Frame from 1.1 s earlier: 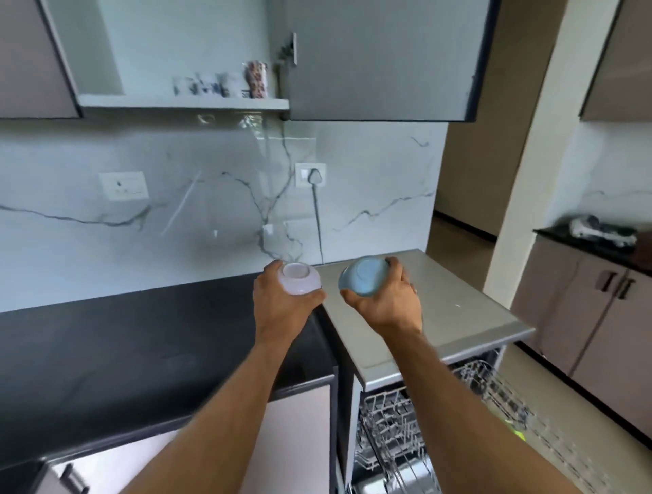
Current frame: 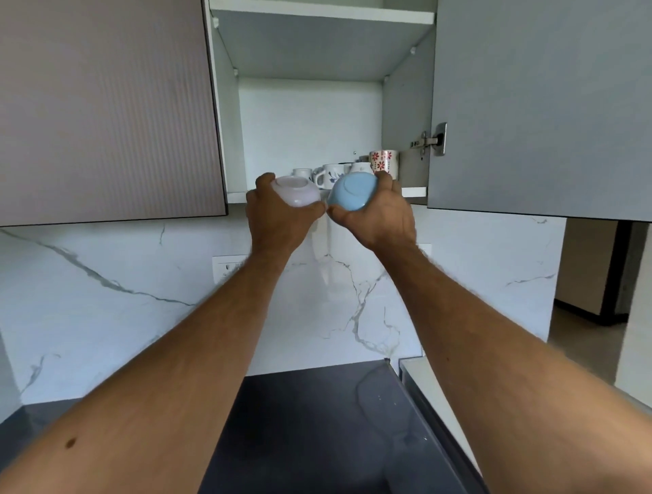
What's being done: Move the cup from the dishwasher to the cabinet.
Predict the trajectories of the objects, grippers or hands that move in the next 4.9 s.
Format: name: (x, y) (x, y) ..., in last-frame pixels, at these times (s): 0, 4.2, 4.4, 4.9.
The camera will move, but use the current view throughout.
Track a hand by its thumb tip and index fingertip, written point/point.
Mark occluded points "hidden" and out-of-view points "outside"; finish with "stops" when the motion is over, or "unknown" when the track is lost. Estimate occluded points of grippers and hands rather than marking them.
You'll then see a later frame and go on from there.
white floral cup: (296, 190) (269, 176) stops
left hand: (328, 204)/(275, 176) (262, 145)/(261, 155) (262, 149)/(261, 155) (262, 149)/(268, 156)
right hand: (330, 206)/(377, 177) (284, 169)/(283, 168) (285, 155)/(284, 157) (314, 160)/(310, 154)

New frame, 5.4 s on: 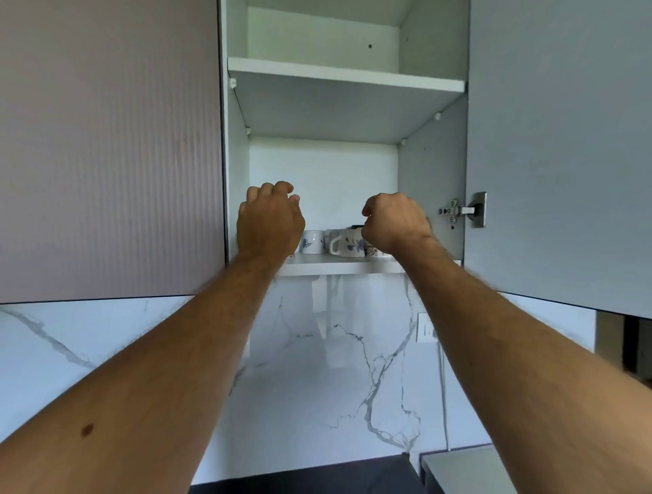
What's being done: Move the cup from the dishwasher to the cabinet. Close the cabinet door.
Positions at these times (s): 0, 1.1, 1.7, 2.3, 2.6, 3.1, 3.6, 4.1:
cabinet door with a taped drawing: (562, 143) (562, 143) (599, 48) (572, 20) (507, 36) (411, 48) (376, 83) (365, 118)
left hand: (290, 197)/(287, 191) outside/(639, 181) outside outside (600, 251)/(554, 55) (285, 246)/(262, 82) (183, 278)/(179, 185) (216, 283)/(210, 231)
right hand: (376, 225)/(367, 214) outside outside unknown

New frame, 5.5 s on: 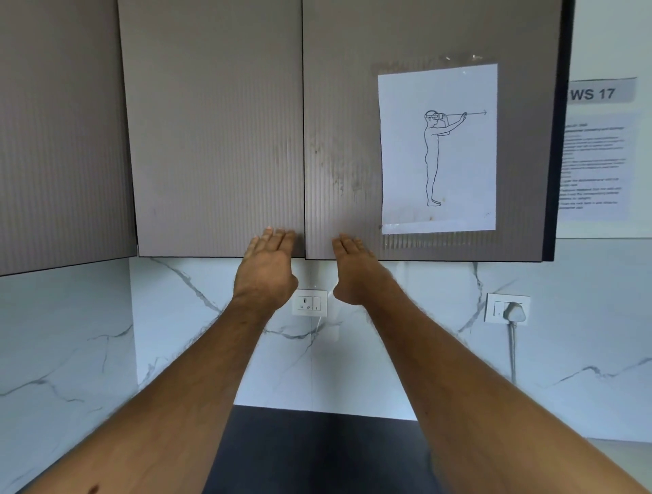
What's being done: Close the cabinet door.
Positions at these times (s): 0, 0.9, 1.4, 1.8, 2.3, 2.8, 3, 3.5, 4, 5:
left hand: (283, 269)/(287, 223) (169, 327)/(175, 250) outside unknown
right hand: (338, 283)/(339, 236) (280, 319)/(297, 266) (129, 310)/(219, 233) outside unknown

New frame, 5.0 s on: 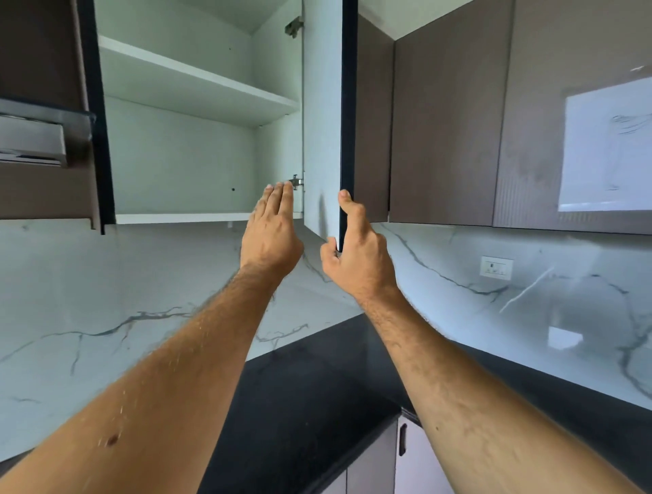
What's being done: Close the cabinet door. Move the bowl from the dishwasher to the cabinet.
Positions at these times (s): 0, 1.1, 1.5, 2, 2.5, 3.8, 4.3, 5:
plain brown cabinet door: (328, 114) (376, 127) (378, 137) (377, 148) (373, 154) stops
left hand: (281, 230)/(282, 177) (356, 227)/(362, 184) (365, 232)/(369, 191) (371, 236)/(375, 197) (376, 235)/(380, 197) (475, 481)/(503, 442) outside outside
right hand: (333, 243)/(343, 194) (435, 239)/(467, 198) (439, 245)/(466, 205) (430, 244)/(459, 204) (437, 251)/(461, 211) outside outside outside

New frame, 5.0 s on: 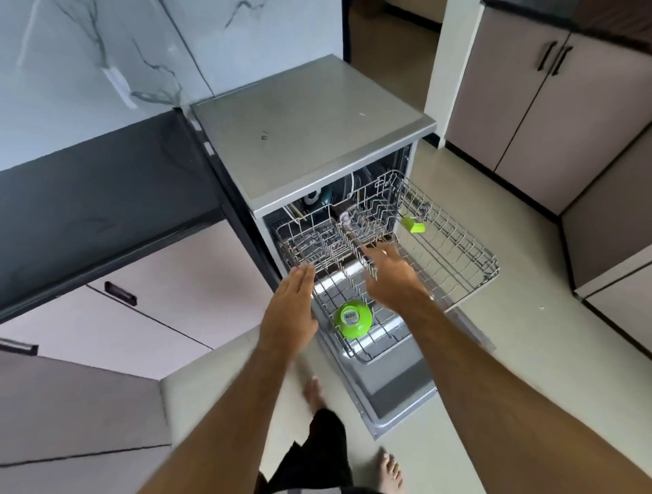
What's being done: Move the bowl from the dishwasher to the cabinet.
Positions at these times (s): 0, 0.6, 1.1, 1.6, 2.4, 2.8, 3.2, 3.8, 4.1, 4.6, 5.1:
green bowl: (354, 320) (354, 320) (354, 320) (355, 320) (364, 286) (373, 260) (352, 224) (91, 249) outside hidden hidden
left hand: (308, 313)/(310, 263) (338, 304)/(343, 268) (347, 305)/(348, 286) (349, 315)/(347, 293) (370, 302)/(360, 270) (383, 295)/(376, 253) (373, 277)/(337, 206) (13, 276)/outside outside unknown
right hand: (372, 278)/(366, 248) (378, 296)/(368, 273) (356, 325)/(352, 293) (350, 331)/(351, 296) (353, 312)/(373, 269) (355, 287)/(389, 239) (345, 259)/(373, 194) (78, 305)/(103, 196) outside unknown

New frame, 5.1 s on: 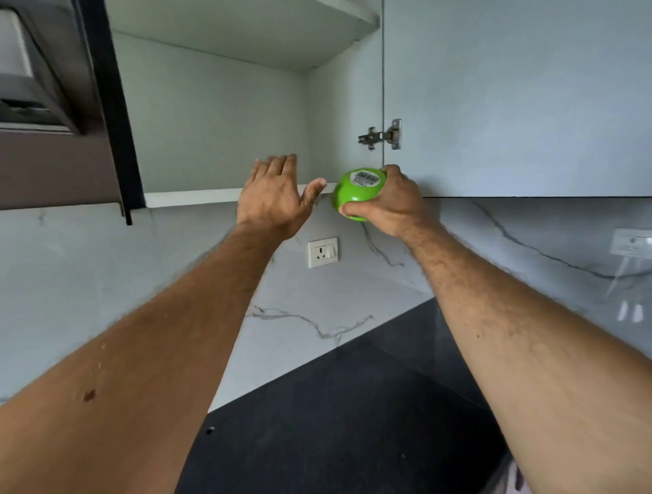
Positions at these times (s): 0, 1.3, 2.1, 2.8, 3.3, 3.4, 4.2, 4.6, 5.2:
green bowl: (360, 193) (312, 167) (309, 175) stops
left hand: (317, 179)/(286, 160) (293, 159)/(270, 158) (297, 163)/(277, 161) (296, 163)/(275, 163) (294, 165)/(273, 166) (294, 163)/(273, 166) (300, 160)/(289, 165) (366, 195)/(353, 187) (482, 344)/(458, 325)
right hand: (338, 207)/(377, 175) (296, 172)/(312, 166) (314, 179)/(312, 167) (312, 184)/(314, 181) (321, 176)/(322, 176) (322, 176)/(323, 175) (360, 180)/(357, 179) (414, 219)/(412, 216) (544, 366)/(541, 357)

